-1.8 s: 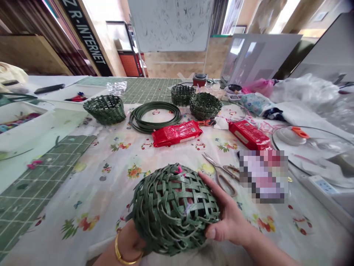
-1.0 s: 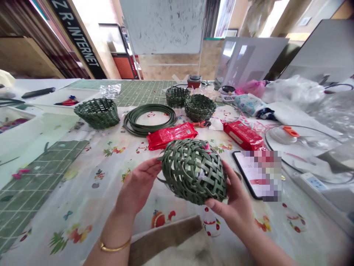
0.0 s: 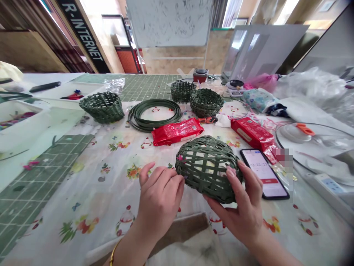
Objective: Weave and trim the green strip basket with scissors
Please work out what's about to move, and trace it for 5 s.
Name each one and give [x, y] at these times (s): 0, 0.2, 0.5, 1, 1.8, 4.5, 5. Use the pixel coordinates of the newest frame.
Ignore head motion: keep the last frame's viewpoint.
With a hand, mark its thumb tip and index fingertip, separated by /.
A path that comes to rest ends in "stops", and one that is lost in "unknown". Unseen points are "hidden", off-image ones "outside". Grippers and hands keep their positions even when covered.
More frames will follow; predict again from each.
unfinished green woven basket: [209, 168] [207, 170] [216, 165] [209, 172] [210, 171] hidden hidden
left hand: [181, 179]/[184, 182] [180, 179]/[182, 183] [175, 177]/[178, 179] [181, 180]/[183, 184] [171, 177]/[172, 179] unknown
right hand: [211, 190]/[230, 170] [210, 192]/[226, 173] [216, 186]/[243, 162] [211, 192]/[229, 172] [215, 192]/[242, 165] [217, 202]/[211, 180] [214, 206]/[210, 180]

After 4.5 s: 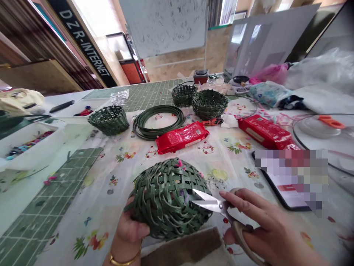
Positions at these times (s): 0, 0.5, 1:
right hand: [228, 219]/[219, 194] [225, 224]/[218, 193] [223, 224]/[217, 195]

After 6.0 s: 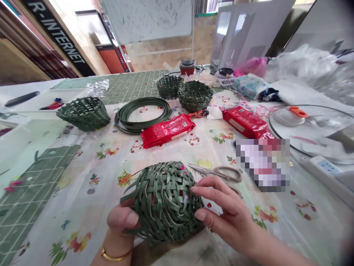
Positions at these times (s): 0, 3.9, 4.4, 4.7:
unfinished green woven basket: [168, 202] [181, 199] [184, 207] [176, 203]
small purple ribbon tie: [186, 198] [209, 179] [210, 192] [197, 193]
right hand: [200, 214]/[192, 192] [215, 183]/[210, 182] [217, 193]/[212, 194] [233, 183]/[225, 175]

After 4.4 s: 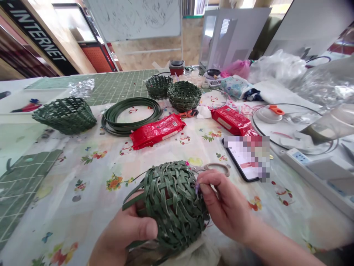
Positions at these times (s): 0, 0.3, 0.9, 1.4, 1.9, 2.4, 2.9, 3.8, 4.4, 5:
unfinished green woven basket: [173, 205] [165, 201] [170, 207] [171, 211] [171, 211] [147, 193] [136, 183] [142, 185] [145, 189] [151, 177]
metal scissors with gray handles: [209, 168] [209, 168] [209, 168] [209, 168] [209, 168] [203, 175] [216, 170] [197, 187] [197, 195] [196, 198]
small purple ribbon tie: [197, 188] [184, 189] [193, 196] [191, 200] [191, 198] [157, 170] stops
left hand: [144, 227]/[163, 196] [133, 224]/[146, 196] [146, 228]/[162, 205] [146, 233]/[164, 208] [146, 225]/[159, 199] [112, 209]/[115, 190] [108, 199]/[110, 168] [121, 209]/[125, 169] [129, 217]/[127, 191] [128, 203]/[135, 185]
right hand: [204, 188]/[199, 189] [217, 177]/[210, 170] [192, 206]/[191, 197] [193, 196]/[198, 201] [192, 195]/[193, 197] [211, 180]/[206, 170] [216, 172]/[206, 166] [197, 214]/[191, 178] [196, 216]/[184, 187] [206, 219]/[187, 209]

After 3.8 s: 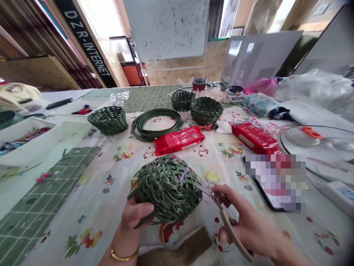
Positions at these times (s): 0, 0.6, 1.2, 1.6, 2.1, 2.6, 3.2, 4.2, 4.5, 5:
unfinished green woven basket: [169, 189] [170, 193] [175, 183] [175, 192] [174, 206] [175, 211] [175, 219] [175, 208] [171, 198] [156, 178]
metal scissors with gray handles: [218, 202] [218, 210] [216, 213] [218, 214] [218, 219] [219, 214] [220, 224] [221, 217] [223, 182] [226, 178]
small purple ribbon tie: [184, 174] [184, 174] [184, 174] [184, 174] [184, 174] [184, 174] [191, 194] [205, 198] hidden hidden
left hand: [151, 206]/[156, 172] [155, 216]/[155, 192] [155, 203]/[160, 188] [156, 208]/[158, 188] [148, 213]/[157, 190] unknown
right hand: [216, 232]/[211, 192] [215, 233]/[204, 199] [228, 238]/[207, 223] [218, 234]/[206, 209] [228, 253]/[207, 236] [219, 228]/[209, 203] [220, 251]/[211, 232] [219, 223]/[213, 202] [227, 186]/[227, 173] [215, 225]/[202, 218]

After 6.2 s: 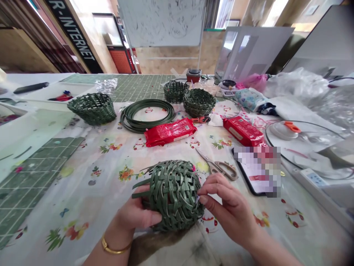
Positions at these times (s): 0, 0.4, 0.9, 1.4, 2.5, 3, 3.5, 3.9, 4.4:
unfinished green woven basket: [175, 195] [175, 195] [162, 186] [171, 185] [173, 186] [191, 174] [186, 182] [182, 174] [187, 176]
left hand: [163, 219]/[168, 197] [160, 223]/[167, 201] [134, 200]/[141, 177] [163, 213]/[164, 195] unknown
right hand: [202, 197]/[199, 197] [205, 193]/[203, 196] [219, 179]/[219, 181] [204, 195]/[202, 188] [206, 216]/[200, 164] [212, 198]/[220, 155] [216, 188]/[218, 161] [213, 177]/[214, 158] [219, 198]/[218, 153]

